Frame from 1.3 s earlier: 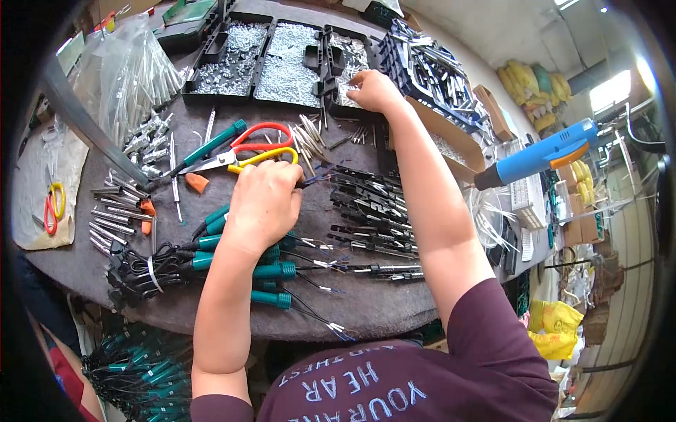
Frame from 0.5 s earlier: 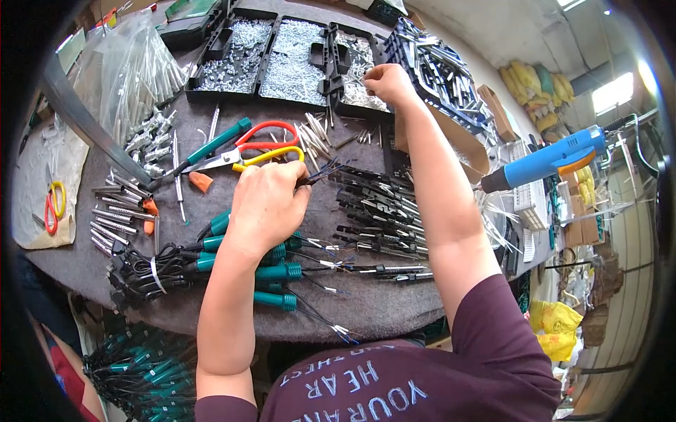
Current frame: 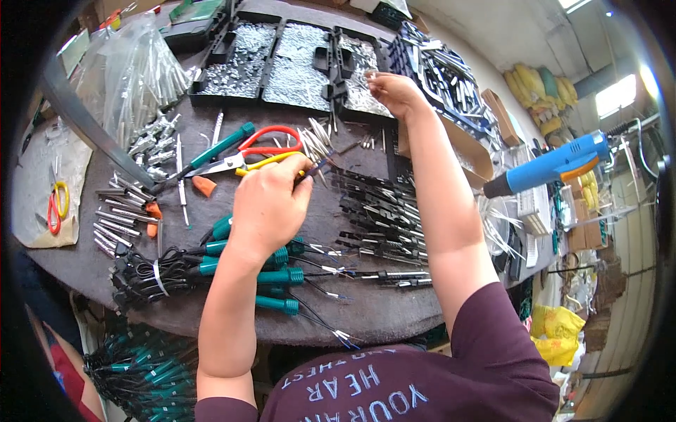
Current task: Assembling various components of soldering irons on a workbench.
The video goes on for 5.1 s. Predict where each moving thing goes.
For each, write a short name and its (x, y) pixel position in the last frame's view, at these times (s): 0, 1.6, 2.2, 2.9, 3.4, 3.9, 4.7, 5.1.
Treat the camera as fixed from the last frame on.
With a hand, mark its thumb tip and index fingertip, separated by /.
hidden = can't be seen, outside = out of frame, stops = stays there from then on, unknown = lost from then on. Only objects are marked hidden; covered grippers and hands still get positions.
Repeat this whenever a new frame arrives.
bundle of green soldering iron handles with black cords: (211, 263) (233, 249) (233, 251) (237, 251) (277, 272) (275, 270) (282, 269) (284, 267)
handful of small white insulating sleeves: (371, 77) (356, 221) (353, 203) (361, 208) (361, 213) (361, 212) (366, 213) (351, 205)
left hand: (309, 178)/(306, 169) (316, 211)/(311, 202) (317, 213)/(309, 207) (316, 207)/(309, 203) (312, 219)/(311, 203) (309, 212)/(312, 182) (317, 213)/(316, 204) (320, 214)/(317, 208)
right hand: (368, 77)/(363, 76) (354, 194)/(341, 202) (350, 198)/(342, 199) (345, 201)/(340, 202) (340, 203)/(336, 204) (336, 202)/(335, 200) (369, 182)/(338, 191) (356, 196)/(338, 198)

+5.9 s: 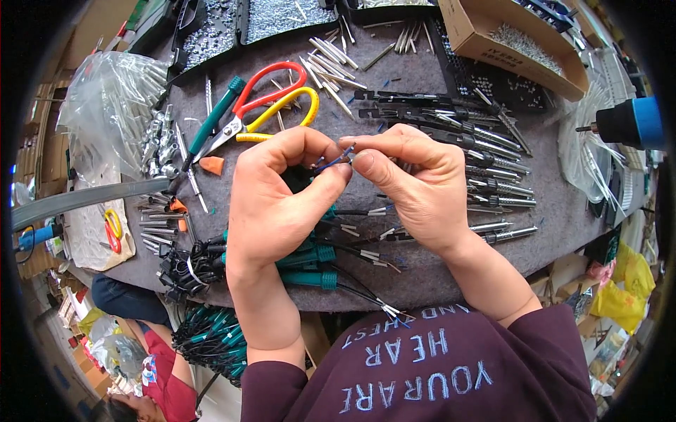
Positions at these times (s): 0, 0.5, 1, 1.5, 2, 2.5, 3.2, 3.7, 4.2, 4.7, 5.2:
bundle of green soldering iron handles with black cords: (294, 257) (288, 260) (288, 260) (285, 260) (287, 259) (275, 247) (292, 257) (294, 258) (294, 258) (292, 259) (289, 260)
handful of small white insulating sleeves: (404, 166) (409, 161) (414, 163) (410, 168) (395, 170) (425, 139) (434, 161) (423, 154) (424, 157) (423, 166) (403, 174)
left hand: (342, 169)/(333, 161) (334, 188)/(340, 175) (338, 185)/(342, 174) (341, 182)/(333, 129) (325, 185)/(336, 130) (319, 138)/(319, 136) (339, 145)/(334, 140) (343, 159)/(339, 153) (346, 162)/(343, 159) (339, 168)/(338, 151) (328, 174)/(332, 134)
right hand: (353, 164)/(347, 144) (364, 168)/(363, 151) (369, 167)/(370, 157) (359, 166)/(359, 154) (346, 175)/(352, 161) (428, 108)/(401, 85) (429, 106)/(394, 111) (386, 135)/(367, 133) (386, 131)/(365, 140) (366, 155)/(369, 154) (345, 179)/(355, 158)

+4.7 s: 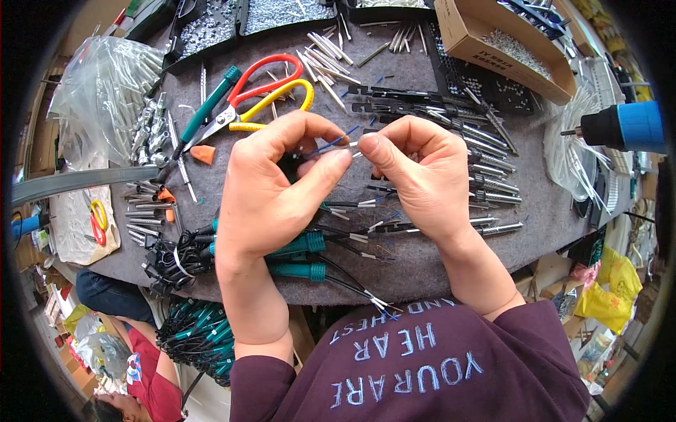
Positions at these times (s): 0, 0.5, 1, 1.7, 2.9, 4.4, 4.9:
handful of small white insulating sleeves: (414, 157) (394, 165) hidden hidden (382, 135) (418, 153) (425, 139)
left hand: (332, 157)/(332, 140) (321, 163)/(327, 124) (326, 146)/(324, 140) (318, 144)/(317, 142) (349, 161)/(344, 159) (330, 171)/(338, 129) (313, 154)/(324, 118)
right hand: (359, 144)/(361, 145) (337, 168)/(347, 149) (404, 187)/(404, 179) (393, 173)/(398, 173) (386, 133)/(385, 131) (368, 156)/(368, 151) (420, 118)/(405, 84)

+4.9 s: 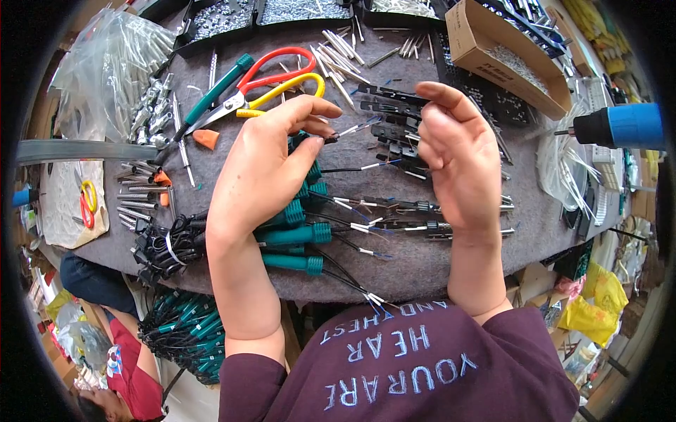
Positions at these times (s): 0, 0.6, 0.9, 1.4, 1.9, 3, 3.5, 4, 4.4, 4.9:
bundle of green soldering iron handles with black cords: (275, 232) (274, 217) (277, 233) stops
handful of small white insulating sleeves: (430, 139) (439, 122) (402, 128) (374, 136) (368, 136) hidden hidden (389, 133) (384, 135) (375, 144)
left hand: (320, 146)/(334, 113) (316, 104)/(323, 91) (333, 126)/(332, 121) (347, 153)/(339, 142) (345, 151)/(340, 145) (329, 153)/(340, 113) (345, 139)/(345, 138) (349, 149)/(344, 147) (349, 150)/(347, 149) (350, 151)/(346, 153)
right hand: (431, 117)/(417, 85) (452, 101)/(417, 97) (414, 115)/(394, 106) (380, 129)/(372, 131) (376, 134)/(372, 128) (345, 162)/(349, 145) (383, 187)/(392, 190) (396, 128)/(391, 127) (395, 129)/(391, 126) (387, 134)/(386, 130)

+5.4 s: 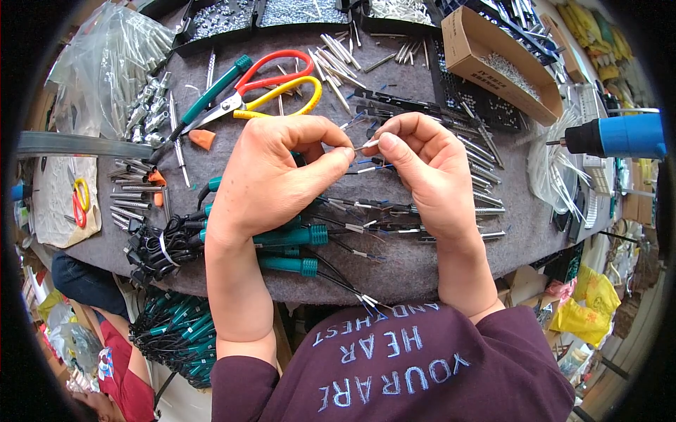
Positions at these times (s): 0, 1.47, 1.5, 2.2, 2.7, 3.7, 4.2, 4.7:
bundle of green soldering iron handles with black cords: (277, 236) (271, 237) (271, 237) (271, 229) (268, 227) (233, 207) (221, 188) (224, 180)
handful of small white insulating sleeves: (371, 143) (347, 155) (344, 156) (440, 19) hidden hidden hidden hidden
soldering iron heating element with black holder: (488, 236) (488, 236) (488, 236) (488, 236) (488, 236) (470, 253) stops
left hand: (345, 155)/(341, 156) (321, 170)/(333, 135) (322, 170)/(334, 135) (319, 142)/(322, 110) (324, 145)/(324, 120) (282, 229)/(221, 193) (273, 188)/(203, 157) (409, 264)/(419, 247)
right hand: (382, 138)/(376, 132) (357, 155)/(362, 148) (355, 155)/(360, 148) outside outside (447, 245)/(454, 242) (445, 247)/(453, 239) (447, 248)/(457, 237)

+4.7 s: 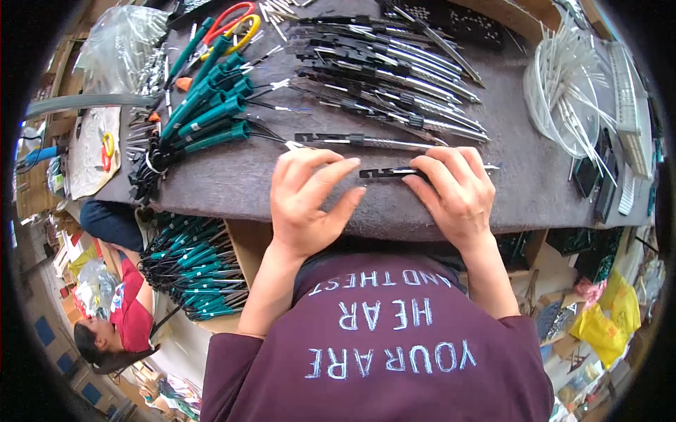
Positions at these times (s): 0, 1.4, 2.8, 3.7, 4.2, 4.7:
soldering iron heating element with black holder: (420, 171) (386, 205) (365, 209) (361, 212) (357, 203) (349, 209)
left hand: (354, 188)/(355, 165) (348, 209)/(344, 201) (340, 224)/(332, 216) (338, 222)/(331, 219) stops
right hand: (412, 180)/(420, 165) (365, 204)/(360, 194) (357, 218)/(358, 211) (357, 220)/(357, 212) (352, 212)/(359, 208) (346, 219)/(349, 215)

